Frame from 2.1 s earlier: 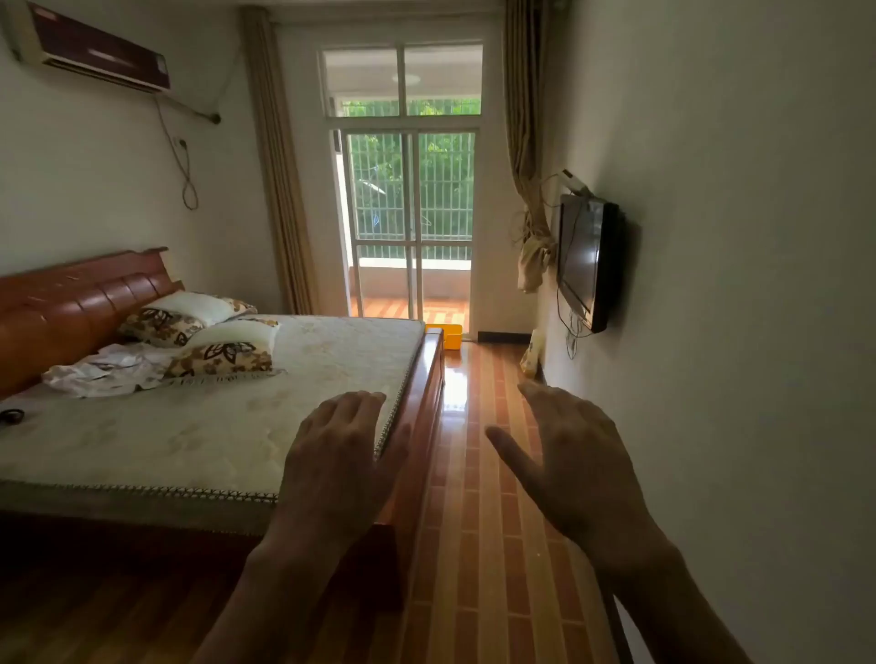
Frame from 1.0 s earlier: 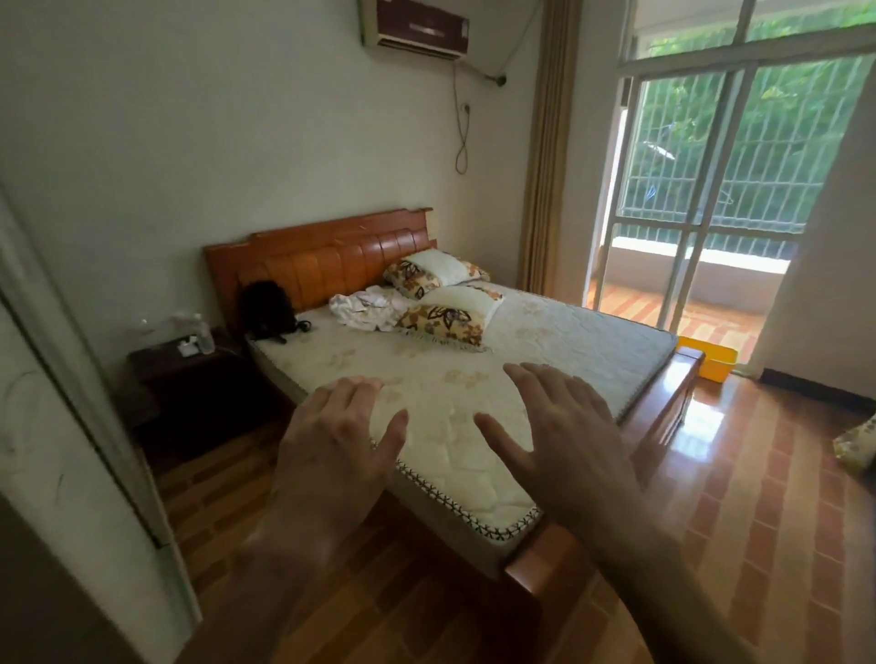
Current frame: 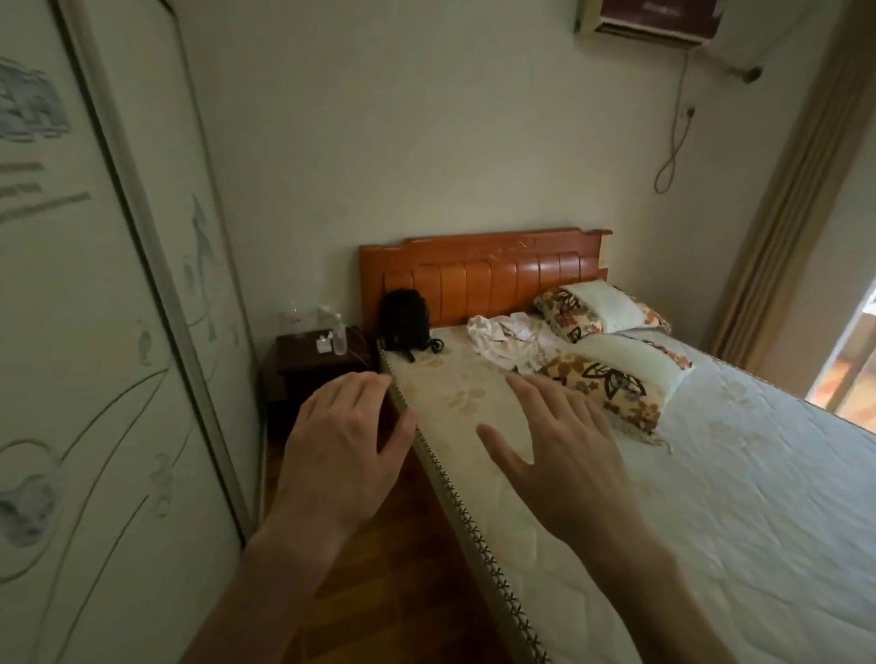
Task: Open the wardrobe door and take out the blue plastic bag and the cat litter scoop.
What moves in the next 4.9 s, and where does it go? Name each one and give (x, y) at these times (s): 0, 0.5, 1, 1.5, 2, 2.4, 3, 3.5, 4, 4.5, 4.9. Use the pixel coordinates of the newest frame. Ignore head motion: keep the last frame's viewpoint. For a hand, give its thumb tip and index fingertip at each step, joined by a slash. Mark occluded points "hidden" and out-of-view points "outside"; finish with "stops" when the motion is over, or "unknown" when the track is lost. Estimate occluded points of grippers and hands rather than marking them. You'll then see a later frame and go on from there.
white sliding wardrobe door with Sea Fever print: (75, 397) (75, 397) (75, 397) (75, 397) (75, 397) (75, 397) (75, 397) outside outside outside outside
left hand: (414, 411)/(389, 381) (404, 318)/(381, 311) (341, 296)/(313, 293) (244, 276)/(220, 275) (177, 269)/(145, 269) (142, 265)/(106, 264) (69, 290)/(17, 266) outside outside (10, 311)/outside (45, 289)/(5, 256)
right hand: (482, 425)/(510, 371) (462, 319)/(471, 297) (379, 292)/(379, 270) (281, 266)/(273, 250) (203, 258)/(193, 244) (152, 265)/(132, 257) (93, 267)/(66, 231) (14, 314)/outside (0, 319)/outside (36, 299)/(22, 244) (55, 284)/(40, 239)

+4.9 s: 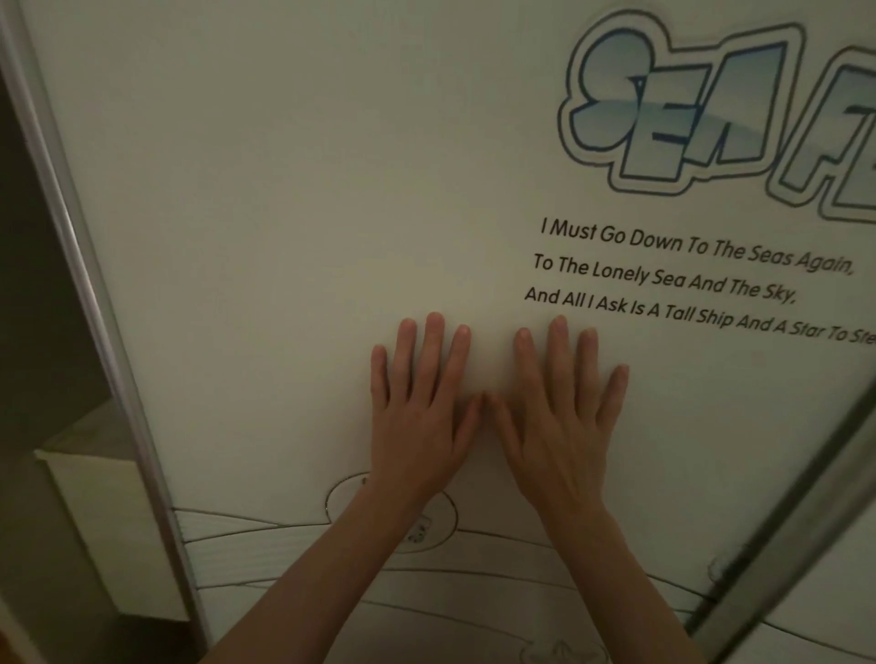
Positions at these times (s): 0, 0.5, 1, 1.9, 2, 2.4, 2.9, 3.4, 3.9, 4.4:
white sliding wardrobe door with Sea Fever print: (500, 329) (535, 329) (582, 315) (677, 314) (693, 316) (747, 316) (789, 320) (854, 333) (859, 363) (768, 426)
left hand: (476, 387)/(454, 328) (465, 392)/(452, 339) (551, 419)/(553, 360) (603, 427)/(617, 368) (601, 424)/(610, 366) (611, 420)/(611, 361) (680, 435)/(682, 373) (687, 435)/(706, 374) (583, 431)/(581, 372) (429, 405)/(412, 356)
right hand: (497, 391)/(533, 335) (595, 396)/(642, 346) (590, 405)/(624, 350) (652, 409)/(694, 360) (668, 411)/(712, 363) (663, 419)/(686, 366) (706, 427)/(739, 373) (715, 431)/(747, 377) (658, 429)/(707, 374) (495, 403)/(532, 353)

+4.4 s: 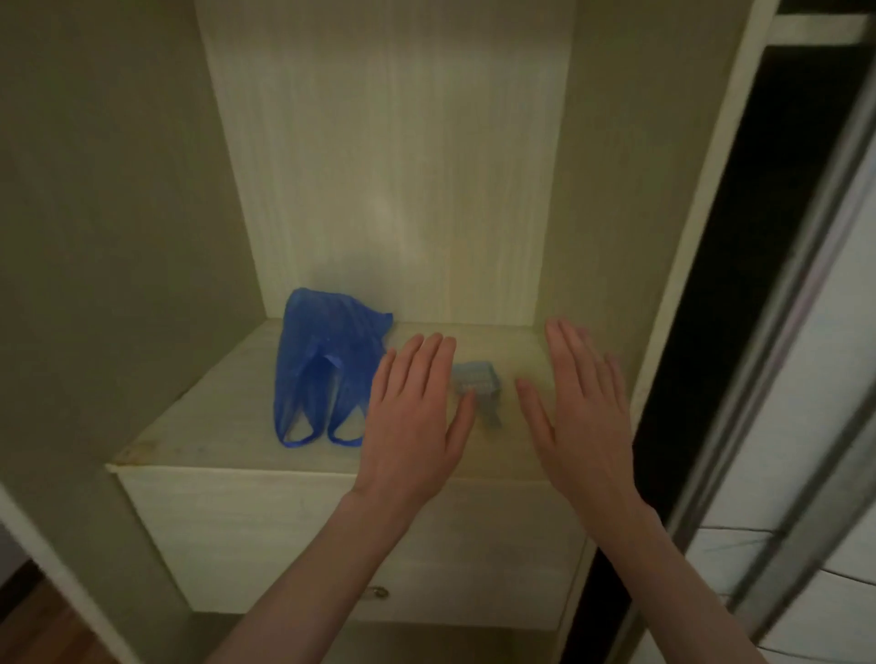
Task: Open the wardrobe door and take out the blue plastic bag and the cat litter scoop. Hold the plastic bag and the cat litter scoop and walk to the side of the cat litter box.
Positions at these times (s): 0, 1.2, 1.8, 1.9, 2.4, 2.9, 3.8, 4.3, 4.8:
blue plastic bag: (328, 356) (333, 359) (335, 362) (336, 363) (353, 353) (358, 351) (243, 396) (28, 602) outside
grey-blue slotted cat litter scoop: (478, 385) (472, 382) (468, 378) (461, 377) (449, 368) (451, 358) (332, 368) (115, 499) outside
left hand: (464, 386)/(442, 341) (349, 425)/(327, 413) (331, 425)/(320, 408) (328, 413)/(322, 403) (398, 416)/(382, 379) (392, 401)/(389, 408) (168, 456)/(180, 477) outside outside
right hand: (528, 377)/(560, 325) (468, 406)/(491, 399) (482, 403)/(491, 401) (477, 394)/(485, 392) (463, 381)/(467, 386) (464, 374)/(467, 376) (339, 390)/(332, 405) (118, 548)/(130, 571) outside

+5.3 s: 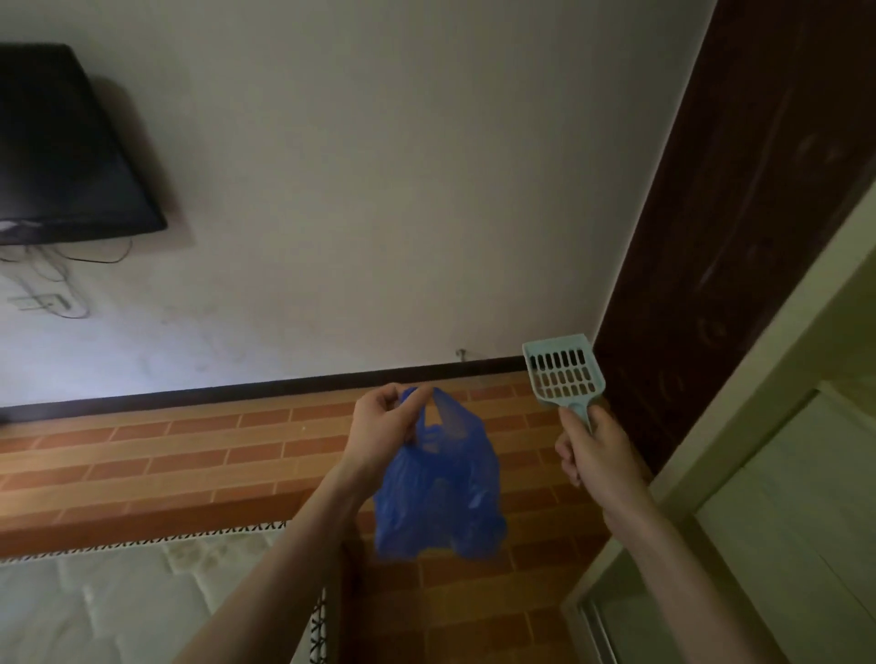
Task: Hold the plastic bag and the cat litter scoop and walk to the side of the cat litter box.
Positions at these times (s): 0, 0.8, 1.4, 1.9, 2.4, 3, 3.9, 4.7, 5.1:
blue plastic bag: (441, 486) (376, 362) (300, 309) (242, 293) (209, 289) (153, 269) outside outside outside
grey-blue slotted cat litter scoop: (565, 378) (434, 290) (332, 255) (261, 236) (203, 222) (127, 225) outside outside outside
left hand: (429, 386)/(423, 407) (343, 305)/(348, 321) (265, 264)/(271, 281) (204, 257)/(211, 275) (149, 257)/(160, 264) (84, 253)/(98, 257) outside outside outside
right hand: (561, 410)/(551, 415) (451, 302)/(442, 313) (344, 257)/(356, 281) (276, 240)/(286, 257) (218, 225)/(232, 238) (145, 223)/(165, 240) outside outside outside

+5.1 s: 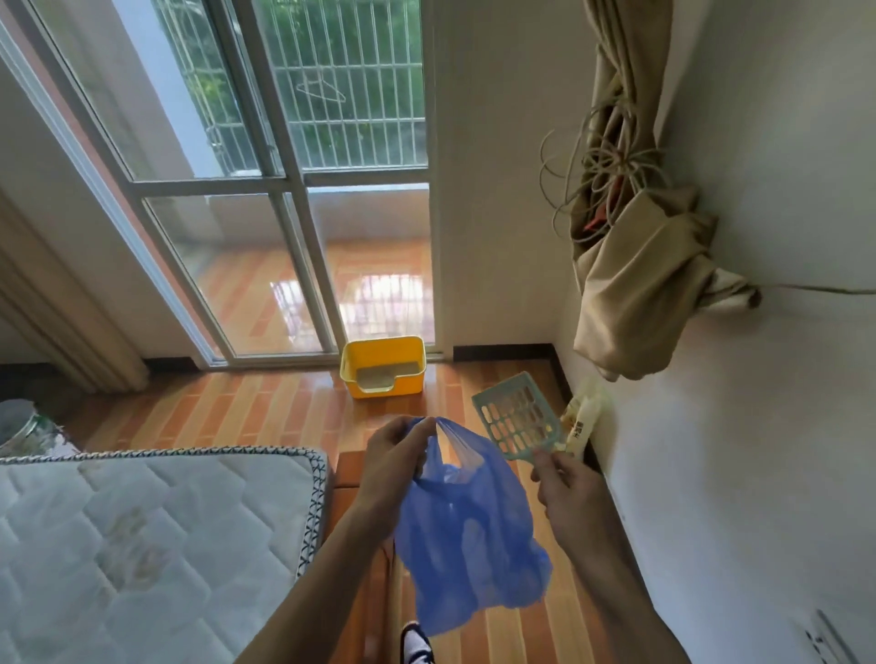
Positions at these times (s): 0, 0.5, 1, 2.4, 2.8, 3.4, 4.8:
blue plastic bag: (468, 531) (422, 370) (399, 321) (347, 309) (353, 343) (360, 376) (378, 394)
grey-blue slotted cat litter scoop: (521, 420) (458, 311) (431, 262) (356, 275) (353, 326) (352, 359) (388, 336)
left hand: (430, 422)/(436, 437) (395, 323)/(399, 332) (379, 289)/(383, 297) (333, 306)/(339, 312) (347, 341)/(352, 345) (353, 370)/(357, 368) (325, 375)/(321, 377)
right hand: (537, 450)/(532, 482) (467, 328)/(463, 347) (440, 269)/(436, 285) (362, 282)/(372, 286) (359, 333)/(361, 335) (358, 368)/(357, 369) (389, 346)/(390, 347)

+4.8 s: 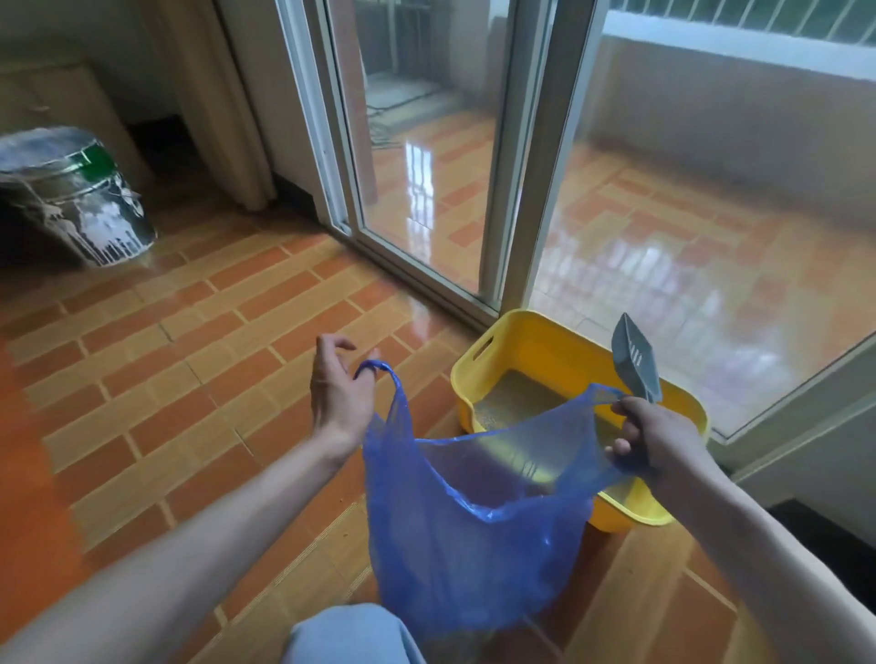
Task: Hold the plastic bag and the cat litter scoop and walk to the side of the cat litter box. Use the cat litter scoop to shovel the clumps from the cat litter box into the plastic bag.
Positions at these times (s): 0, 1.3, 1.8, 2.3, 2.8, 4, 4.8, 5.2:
blue plastic bag: (472, 534) (475, 559) (470, 549) (472, 550) (451, 545) (465, 522) (486, 511) (486, 508)
grey-blue slotted cat litter scoop: (637, 367) (650, 402) (501, 412) (507, 427) (520, 448) (551, 389) (567, 423) (553, 437)
left hand: (376, 356)/(361, 357) (420, 384)/(434, 398) (446, 388)/(463, 398) (429, 402)/(426, 401) (429, 394)/(414, 415) (474, 382)/(469, 393) (485, 385)/(490, 395) (490, 392)/(494, 404)
right hand: (617, 399)/(616, 406) (641, 438)/(631, 454) (500, 438)/(492, 449) (521, 464)/(515, 459) (529, 486)/(524, 484) (570, 406)/(583, 425) (584, 431)/(598, 434) (575, 443)/(590, 446)

